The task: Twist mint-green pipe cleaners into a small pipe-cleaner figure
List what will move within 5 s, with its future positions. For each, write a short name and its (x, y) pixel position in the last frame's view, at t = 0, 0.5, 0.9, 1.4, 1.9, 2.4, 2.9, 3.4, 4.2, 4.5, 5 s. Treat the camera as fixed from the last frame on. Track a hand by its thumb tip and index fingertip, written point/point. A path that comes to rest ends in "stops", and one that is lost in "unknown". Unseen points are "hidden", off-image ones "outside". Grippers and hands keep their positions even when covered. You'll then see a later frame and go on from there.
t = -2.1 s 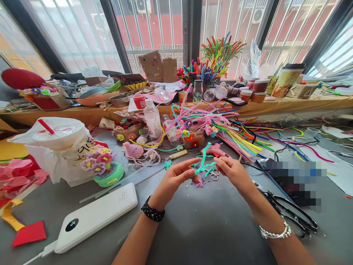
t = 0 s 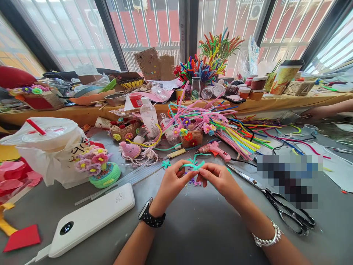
mint-green pipe cleaner: (191, 167) (199, 181) (199, 182) (198, 178) (197, 178) (197, 178) (197, 177) (193, 171) (192, 180) (195, 186) (197, 186)
mint-green pipe cleaner: (199, 167) (200, 173) (200, 175) (200, 183) (198, 177) (198, 183) (199, 185) (198, 172) (200, 179) (201, 178) (201, 173)
left hand: (198, 171)/(195, 169) (193, 174)/(199, 170) (195, 178)/(199, 175) (195, 178)/(197, 181) (194, 176)/(200, 174) (200, 178)/(199, 182) (203, 179)/(203, 184) (201, 177)/(193, 183) (194, 178)/(195, 183) (196, 178)/(201, 175) (196, 176)/(200, 174)
right hand: (199, 170)/(198, 178) (202, 170)/(202, 180) (202, 171)/(206, 182) (203, 171)/(202, 182) (202, 171)/(200, 181) (202, 175)/(201, 182) (204, 175)/(207, 188) (204, 172)/(199, 172) (203, 182)/(204, 187) (204, 178)/(204, 182) (204, 174)/(202, 177)

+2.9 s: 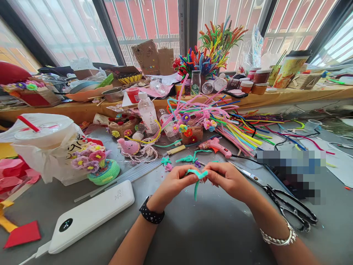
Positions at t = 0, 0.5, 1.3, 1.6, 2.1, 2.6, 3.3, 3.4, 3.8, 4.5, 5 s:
mint-green pipe cleaner: (196, 174) (192, 168) (191, 177) (194, 183) (196, 183) (195, 179) (196, 180) (196, 180) (188, 175) (192, 182) (188, 173)
mint-green pipe cleaner: (198, 182) (197, 170) (199, 176) (201, 175) (200, 170) (199, 166) (199, 167) (199, 167) (200, 172) (203, 177) (205, 169)
left hand: (202, 176)/(202, 182) (200, 174)/(192, 180) (193, 175)/(194, 180) (195, 175)/(201, 171) (195, 173)/(199, 171) (193, 171)/(199, 168) (193, 170)/(196, 172) (191, 169)/(196, 172) (199, 173)/(194, 180) (190, 173)/(192, 178) (193, 172)/(195, 176)
right hand: (203, 172)/(206, 185) (203, 169)/(199, 169) (202, 179)/(204, 184) (203, 175)/(203, 179) (203, 171)/(201, 173) (204, 168)/(202, 169) (203, 169)/(203, 172) (205, 170)/(203, 173) (204, 171)/(204, 177) (207, 177)/(209, 187) (213, 167)/(213, 169)

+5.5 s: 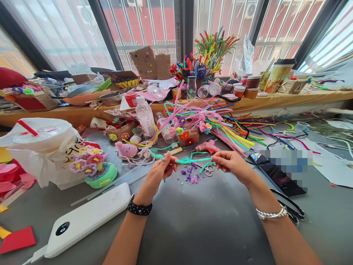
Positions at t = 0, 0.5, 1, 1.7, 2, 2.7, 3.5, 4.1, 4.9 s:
mint-green pipe cleaner: (169, 159) (165, 164) (173, 161) (178, 161) (192, 164) (192, 160) (189, 159) (192, 158) (196, 156)
mint-green pipe cleaner: (197, 160) (202, 176) (199, 178) stops
left hand: (173, 154)/(182, 165) (178, 155)/(189, 164) (182, 160)/(182, 161) (176, 157)/(177, 158) (192, 164)/(193, 167) (180, 158)/(184, 156) (176, 157)/(175, 155) (177, 159)/(176, 158) (179, 162)/(176, 169)
right hand: (211, 158)/(212, 163) (197, 168)/(194, 166) (195, 170)/(196, 177) (200, 164)/(200, 164) (193, 167)/(191, 165) (200, 159)/(199, 156) (203, 156)/(200, 154) (206, 156)/(201, 154) (211, 152)/(208, 150)

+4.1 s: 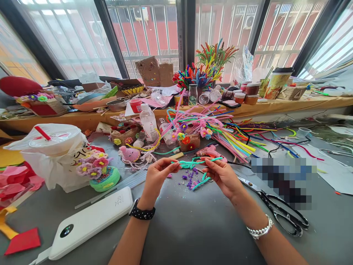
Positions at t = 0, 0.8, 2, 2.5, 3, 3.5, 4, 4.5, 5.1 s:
mint-green pipe cleaner: (193, 163) (196, 161) (197, 178) (198, 178) (201, 179) (194, 186) (198, 177) (198, 171) (198, 171)
left hand: (178, 163)/(177, 163) (180, 167)/(177, 173) (197, 185)/(195, 189) (198, 189)/(196, 189) (197, 184)/(199, 183) (204, 186)/(200, 188) (201, 183)/(199, 189) (200, 177)/(199, 185) (198, 175)/(198, 179)
right hand: (206, 161)/(202, 159) (211, 158)/(209, 155) (210, 159)/(205, 160) (209, 159)/(204, 159) (204, 162)/(199, 161) (199, 167)/(195, 165) (208, 159)/(204, 160) (202, 163)/(199, 163) (204, 161)/(203, 160)

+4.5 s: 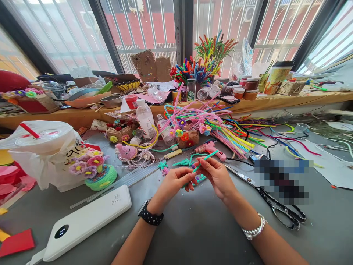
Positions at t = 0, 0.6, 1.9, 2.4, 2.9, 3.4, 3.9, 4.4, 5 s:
mint-green pipe cleaner: (197, 168) (197, 168) (200, 169) (196, 159) (196, 145) (182, 163) (196, 170) (195, 173) (195, 175)
left hand: (199, 174)/(198, 182) (197, 173)/(197, 177) (195, 181)/(196, 184) (181, 163)/(181, 160) (173, 155)/(177, 160) (186, 163)/(186, 164) (200, 176)/(192, 182) (196, 174)/(194, 183) (198, 176)/(194, 184)
right hand: (201, 160)/(198, 159) (203, 158)/(201, 157) (205, 156)/(205, 160) (212, 154)/(210, 154) (207, 157)/(203, 151) (196, 167)/(194, 168) (200, 162)/(200, 165) (207, 160)/(207, 160) (208, 156)/(208, 160)

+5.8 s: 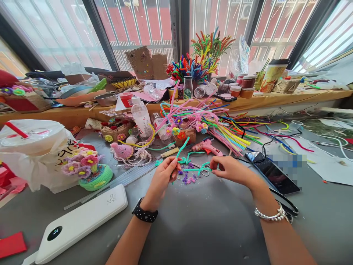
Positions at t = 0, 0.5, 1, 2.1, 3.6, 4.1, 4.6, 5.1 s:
mint-green pipe cleaner: (177, 157) (187, 162) (189, 163) (190, 167) (205, 180) (204, 181) (199, 169) (197, 166)
mint-green pipe cleaner: (199, 169) (186, 168) (185, 167) (185, 172) (196, 183) (195, 180) (191, 168) (190, 167)
left hand: (180, 160)/(181, 162) (186, 165)/(187, 166) (181, 160)/(189, 168) (188, 166)/(187, 170) (200, 184)/(199, 183) (199, 182)/(195, 181) (194, 171)/(189, 165) (192, 169)/(183, 164)
right hand: (214, 171)/(210, 170) (187, 172)/(188, 182) (186, 172)/(188, 181) (202, 157)/(199, 158) (195, 163)/(195, 168) (197, 162)/(195, 167) (197, 160)/(195, 165) (189, 169)/(190, 169)

